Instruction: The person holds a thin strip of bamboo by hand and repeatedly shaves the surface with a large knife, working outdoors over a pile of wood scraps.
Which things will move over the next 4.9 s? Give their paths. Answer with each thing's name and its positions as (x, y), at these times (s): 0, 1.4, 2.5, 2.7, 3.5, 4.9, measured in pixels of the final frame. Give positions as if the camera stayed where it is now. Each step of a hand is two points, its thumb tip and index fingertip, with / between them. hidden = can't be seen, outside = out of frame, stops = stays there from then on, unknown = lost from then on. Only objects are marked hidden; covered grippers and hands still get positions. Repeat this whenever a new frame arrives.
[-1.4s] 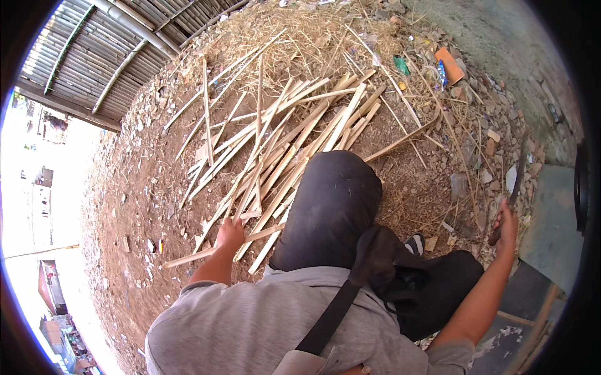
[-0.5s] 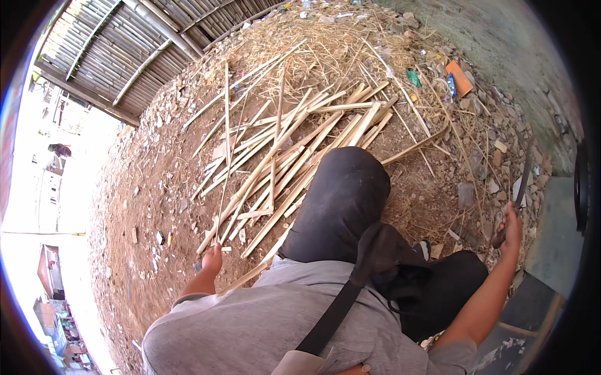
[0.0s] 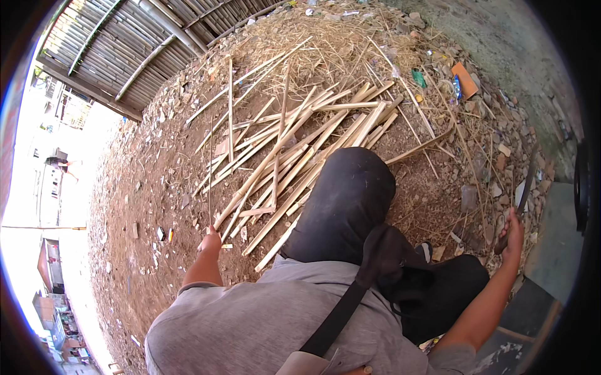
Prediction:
large knife: (525, 192) (520, 181) (419, 156) (436, 142) (412, 173) (411, 166)
flat bamboo strip: (231, 111) (257, 101) (399, 158) (405, 158) (407, 164) (408, 159)
thin bamboo strip: (210, 164) (258, 86) stops
left hand: (215, 226)/(213, 236) (244, 192)/(250, 202) (309, 203)/(293, 205) (310, 202)/(293, 204) (307, 207)/(289, 210) (308, 206)/(290, 210)
right hand: (514, 207)/(509, 219) (506, 201)/(506, 206) (444, 203)/(446, 195) (453, 194)/(455, 189) (442, 212)/(447, 202) (443, 203)/(447, 199)

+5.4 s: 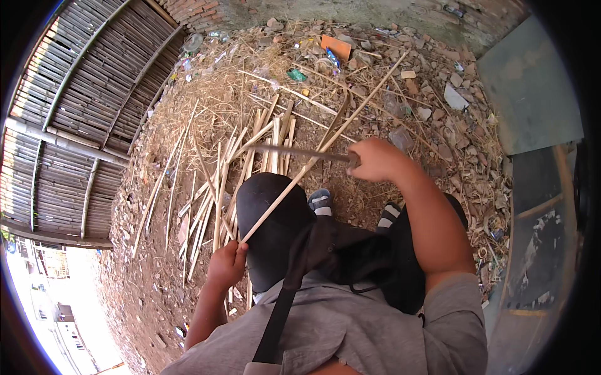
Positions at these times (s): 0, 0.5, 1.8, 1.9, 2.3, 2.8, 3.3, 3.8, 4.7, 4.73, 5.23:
large knife: (310, 154) (364, 118) (300, 171) (341, 135) (296, 181) (289, 183) (293, 172) (308, 154) (326, 126) (332, 119) (358, 109)
flat bamboo strip: (324, 149) (328, 147) (324, 141) (323, 137) (324, 143) (320, 138) (317, 145) (313, 143) (315, 148) (315, 147) (318, 157)
left hand: (245, 245)/(237, 256) (249, 244)/(239, 253) (247, 243)/(239, 252) (248, 243)/(239, 251) (246, 243)/(238, 253) (249, 245)/(240, 255) (250, 244)/(239, 254) (249, 240)/(239, 250) (244, 244)/(238, 257) (243, 245)/(237, 258) (241, 256)/(228, 265)
right hand: (351, 172)/(356, 157) (377, 137)/(385, 128) (350, 185)/(353, 169) (362, 166)/(366, 154) (346, 186)/(350, 174) (343, 188)/(341, 175) (344, 181)/(343, 173) (354, 176)/(351, 169) (354, 161)/(358, 150) (353, 160)/(357, 150) (366, 142)/(370, 136)

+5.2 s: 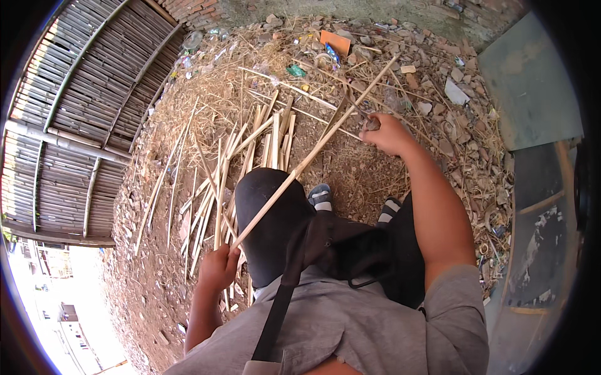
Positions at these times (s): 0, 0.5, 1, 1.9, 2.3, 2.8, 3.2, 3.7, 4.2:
large knife: (354, 103) (350, 80) (290, 152) (297, 145) (330, 128) (303, 150) (334, 133) (310, 140) (308, 146)
left hand: (240, 251)/(227, 261) (246, 255)/(231, 253) (249, 247)/(242, 257) (247, 244)/(239, 255) stops
right hand: (362, 136)/(367, 130) (352, 128)/(355, 126) (333, 175)/(342, 160) (343, 163)/(347, 151) (353, 157)/(357, 142) (346, 170)/(349, 153) (355, 161)/(357, 143) (354, 164)/(355, 151) (355, 166)/(357, 150)

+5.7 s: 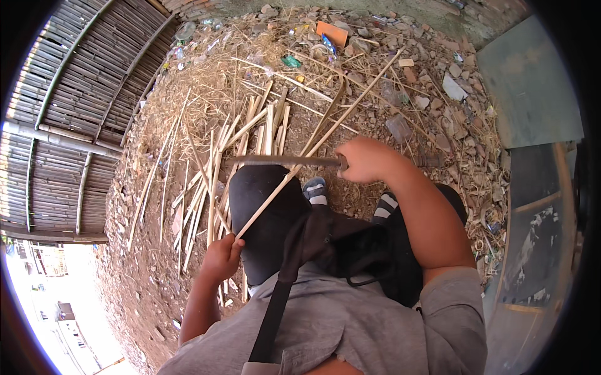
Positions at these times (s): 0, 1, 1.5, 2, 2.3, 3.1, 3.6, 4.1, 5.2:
large knife: (293, 160) (299, 157) (288, 178) (291, 169) (355, 109) (297, 157) (298, 158) (301, 158) (339, 130)
right hand: (346, 170)/(347, 153) (354, 169)/(350, 159) (345, 176)/(345, 163) (348, 172)/(349, 157) (372, 137)/(377, 128) (349, 167)/(349, 154) (355, 168)/(354, 152) (359, 163)/(359, 151) (364, 165)/(359, 148)

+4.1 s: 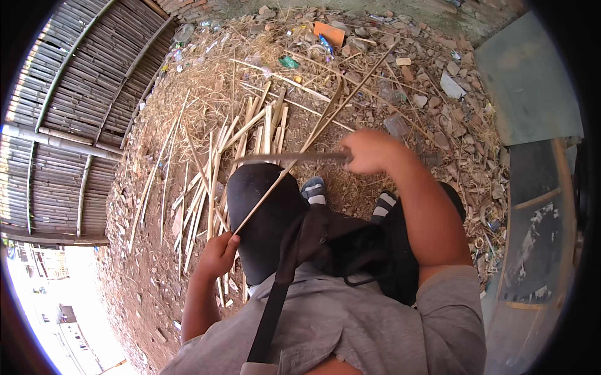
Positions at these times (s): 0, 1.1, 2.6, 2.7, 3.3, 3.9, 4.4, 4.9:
large knife: (299, 157) (335, 128) (325, 113) (313, 106) (300, 138) (304, 142) (306, 152) (317, 135)
flat bamboo strip: (315, 139) (316, 139) (314, 142) (312, 140) (311, 136) (313, 137) (315, 140) (312, 151)
left hand: (239, 235)/(232, 247) (243, 238)/(233, 246) (244, 234)/(232, 242) (244, 234)/(231, 242) (241, 235)/(229, 243) (240, 235)/(228, 242) (236, 240)/(223, 248) (229, 247)/(219, 255)
right hand: (356, 161)/(357, 149) (361, 162)/(356, 146) (366, 144)/(366, 136) (365, 143)/(365, 134) (353, 152)/(355, 143) (363, 149)/(361, 141) (362, 158)/(357, 147) (367, 154)/(367, 139)

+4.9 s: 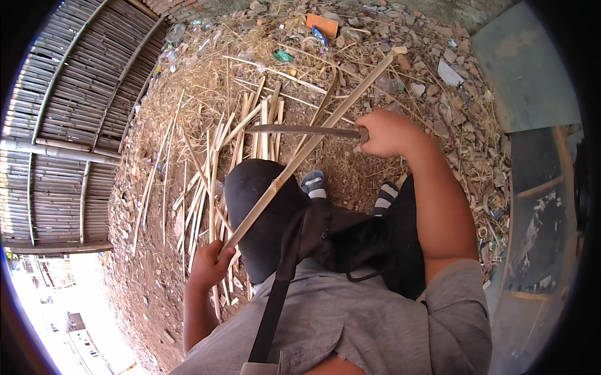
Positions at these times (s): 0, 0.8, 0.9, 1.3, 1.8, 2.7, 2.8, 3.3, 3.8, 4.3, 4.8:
large knife: (313, 130) (304, 100) (291, 130) (305, 104) (284, 142) (286, 139) (298, 141) (313, 131) (286, 141) (294, 133) (287, 136)
flat bamboo strip: (309, 146) (305, 128) (305, 132) (306, 139) (305, 141) (306, 139) (306, 139) (305, 138) (302, 138) (302, 132) (300, 132)
left hand: (231, 248)/(220, 257) (239, 241)/(232, 247) (241, 242)/(233, 249) (238, 240)/(230, 250) (235, 240)/(228, 250) (235, 239)/(230, 249) (235, 239)/(230, 249) (233, 239)/(228, 248) (232, 238)/(229, 250) stops
right hand: (365, 147)/(365, 132) (346, 143)/(348, 126) (341, 154)/(342, 136) (353, 142)/(352, 125) (341, 156)/(340, 141) (344, 152)/(343, 133) (345, 154)/(345, 136) (342, 151)/(341, 137) (340, 153)/(337, 145) (339, 154)/(343, 144) (336, 158)/(339, 145)

